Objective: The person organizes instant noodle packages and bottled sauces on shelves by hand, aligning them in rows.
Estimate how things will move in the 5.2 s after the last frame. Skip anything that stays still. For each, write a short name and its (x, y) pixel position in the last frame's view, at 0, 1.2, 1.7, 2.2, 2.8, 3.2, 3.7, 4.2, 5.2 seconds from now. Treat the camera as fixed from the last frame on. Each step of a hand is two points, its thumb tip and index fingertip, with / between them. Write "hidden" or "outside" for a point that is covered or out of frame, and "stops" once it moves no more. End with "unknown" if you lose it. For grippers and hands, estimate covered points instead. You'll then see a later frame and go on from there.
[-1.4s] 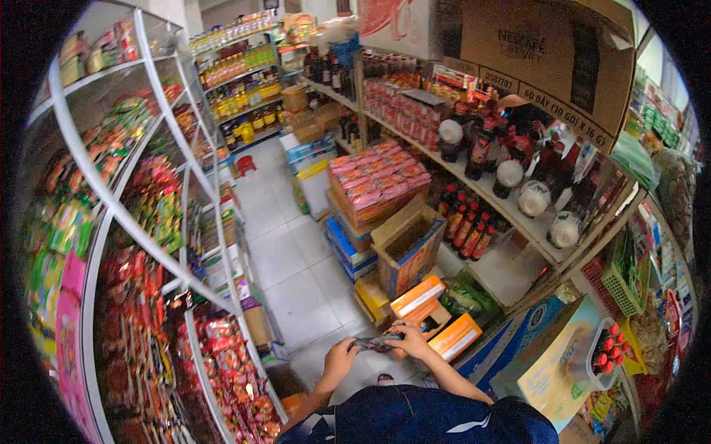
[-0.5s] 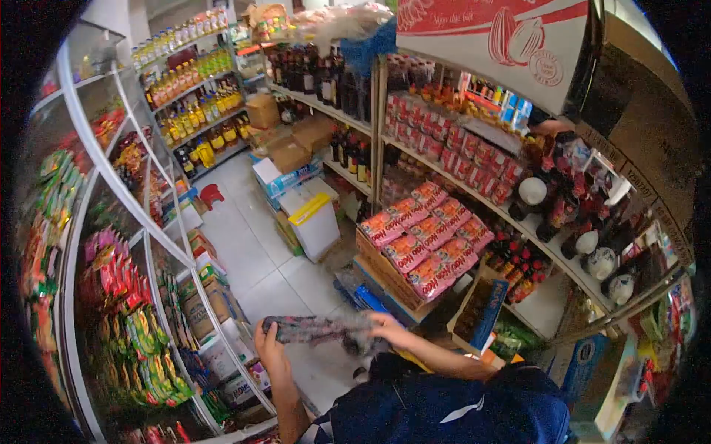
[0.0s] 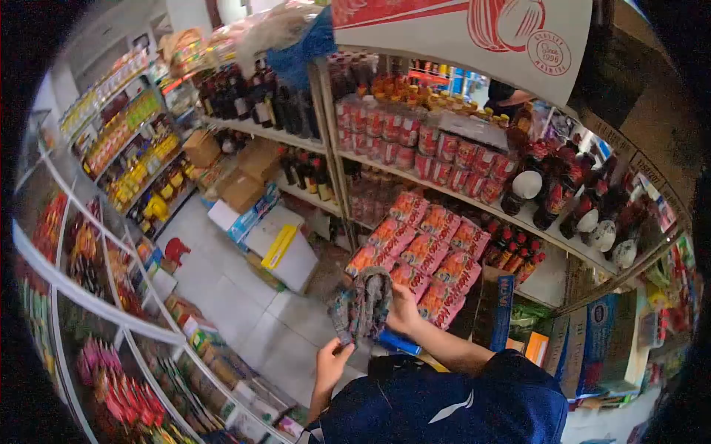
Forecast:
dark patterned cleaning cloth: (362, 305) (421, 300) (450, 275) (440, 243) (415, 276) (495, 306) (498, 335) (492, 319) (251, 268)
flat white plastic-wrapped packet: (474, 130) (465, 103) (422, 252) (413, 256) (426, 248) (430, 163) (476, 88) (458, 107) (382, 110)
left hand: (352, 345)/(351, 343) (435, 97)/(438, 93) (401, 240)/(409, 237) (396, 255)/(406, 248) (396, 255)/(406, 248) (401, 177)/(413, 164) (442, 104)/(460, 98) (440, 130)/(455, 120) (268, 285)/(246, 269)
right hand: (392, 284)/(374, 278) (443, 288)/(437, 282) (454, 269)/(468, 264) (433, 246)/(441, 238) (405, 274)/(410, 262) (485, 307)/(500, 303) (505, 331)/(515, 333) (490, 316)/(501, 316) (250, 271)/(247, 254)

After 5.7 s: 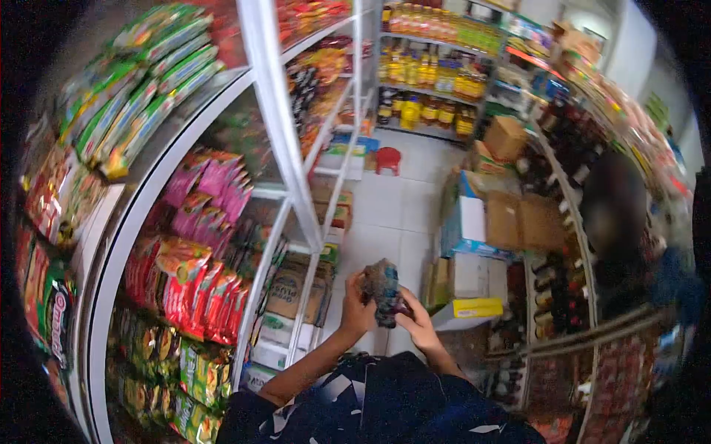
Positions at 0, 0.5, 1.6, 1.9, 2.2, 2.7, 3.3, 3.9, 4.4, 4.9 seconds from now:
dark patterned cleaning cloth: (382, 291) (291, 239) (240, 257) (246, 258) (239, 259) (236, 266) (248, 265) (246, 249) (234, 248) (235, 260)
left hand: (377, 298)/(365, 270) (302, 276)/(279, 264) (276, 286)/(256, 277) (277, 282)/(254, 276) (276, 279)/(255, 280) (276, 283)/(257, 277) (271, 284)/(257, 277) (275, 285)/(256, 273) (273, 281)/(255, 279) (273, 283)/(260, 281)
right hand: (393, 319)/(395, 287) (294, 242)/(285, 228) (234, 272)/(226, 264) (247, 276)/(238, 266) (235, 278)/(226, 267) (243, 277)/(236, 270) (253, 273)/(243, 266) (251, 258)/(241, 254) (236, 264)/(230, 259) (240, 274)/(231, 265)

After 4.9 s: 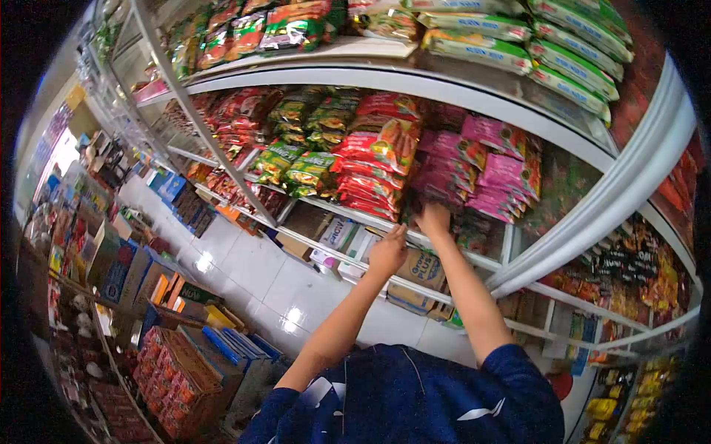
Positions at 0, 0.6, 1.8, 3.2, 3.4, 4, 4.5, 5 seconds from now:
dark patterned cleaning cloth: (428, 209) (424, 224) (473, 229) (433, 213) (423, 221) (423, 216) (445, 230) (448, 235)
right hand: (413, 214)/(422, 204) (417, 229)/(425, 220) (468, 232)/(475, 226) (423, 213)/(429, 203) (414, 231)/(420, 221) (415, 227)/(423, 218) (434, 234)/(439, 227) (436, 239)/(443, 231)

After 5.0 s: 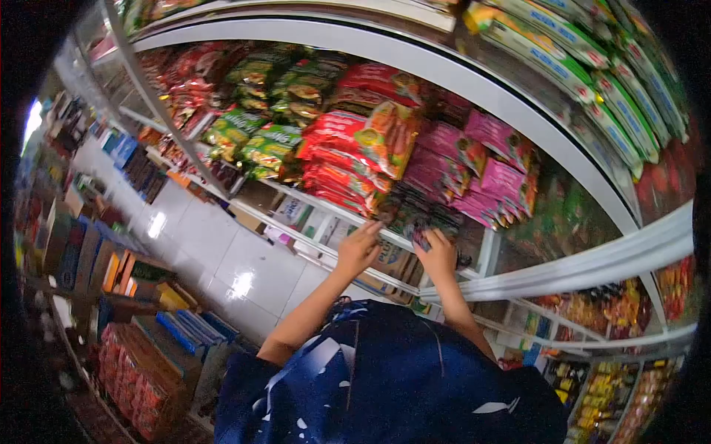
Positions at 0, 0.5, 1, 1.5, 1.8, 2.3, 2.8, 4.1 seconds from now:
dark patterned cleaning cloth: (428, 240) (456, 241) (418, 213) (439, 232) (446, 234) (444, 229) (429, 221) (451, 230)
right hand: (414, 243)/(423, 235) (443, 241)/(453, 231) (407, 217)/(417, 207) (427, 232)/(438, 223) (437, 233)/(445, 225) (432, 228)/(442, 217) (413, 222)/(427, 213) (443, 232)/(453, 223)

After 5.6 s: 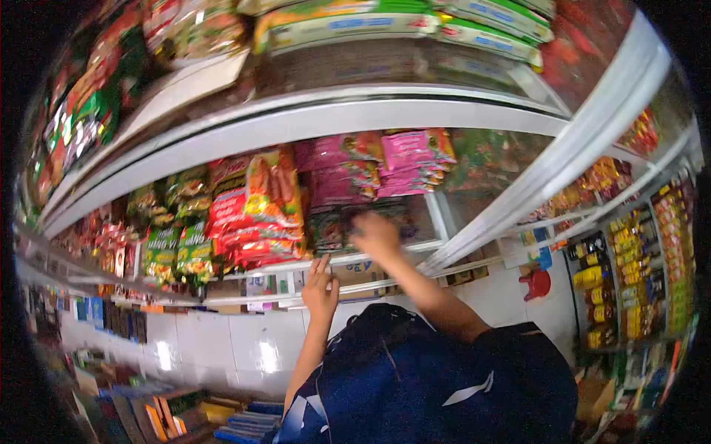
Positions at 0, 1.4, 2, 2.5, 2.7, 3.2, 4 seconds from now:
dark patterned cleaning cloth: (364, 228) (490, 221) (534, 215) (528, 215) (568, 207) (569, 208) (595, 201)
left hand: (333, 277)/(331, 277) (486, 258)/(488, 235) (479, 257)/(486, 235) (504, 225)/(498, 210) (499, 224)/(496, 210) stops
right hand: (353, 239)/(357, 222) (486, 233)/(482, 217) (528, 219)/(530, 210) (531, 221)/(525, 217) (571, 212)/(570, 206) (570, 211)/(568, 205) (595, 204)/(597, 198)

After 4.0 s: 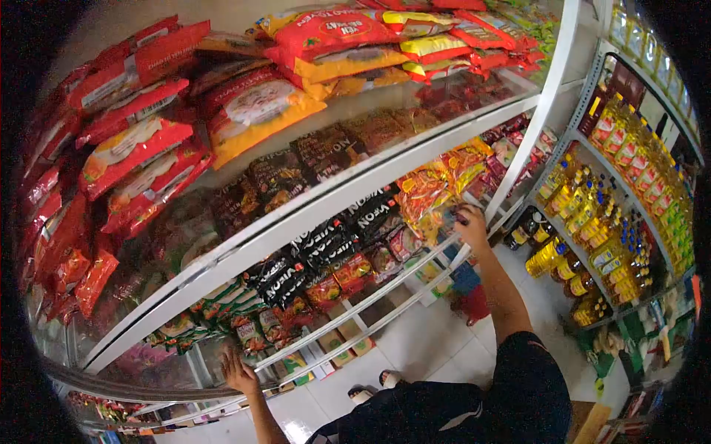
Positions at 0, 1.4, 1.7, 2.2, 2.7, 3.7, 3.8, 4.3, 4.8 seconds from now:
dark patterned cleaning cloth: (455, 220) (497, 193) (524, 80) (481, 88) (238, 238) (78, 349) (80, 350) (99, 327) (270, 198)
left hand: (241, 361)/(234, 348) (242, 364)/(233, 353) (150, 389)/(132, 381) (89, 376)/(67, 363) unknown
right hand: (457, 223)/(459, 211) (504, 205)/(503, 193) (523, 89)/(515, 68) (479, 96)/(478, 73) (230, 261)/(209, 223) (80, 379)/(76, 366) (83, 380)/(76, 367) (101, 359)/(89, 341) (234, 243)/(225, 209)

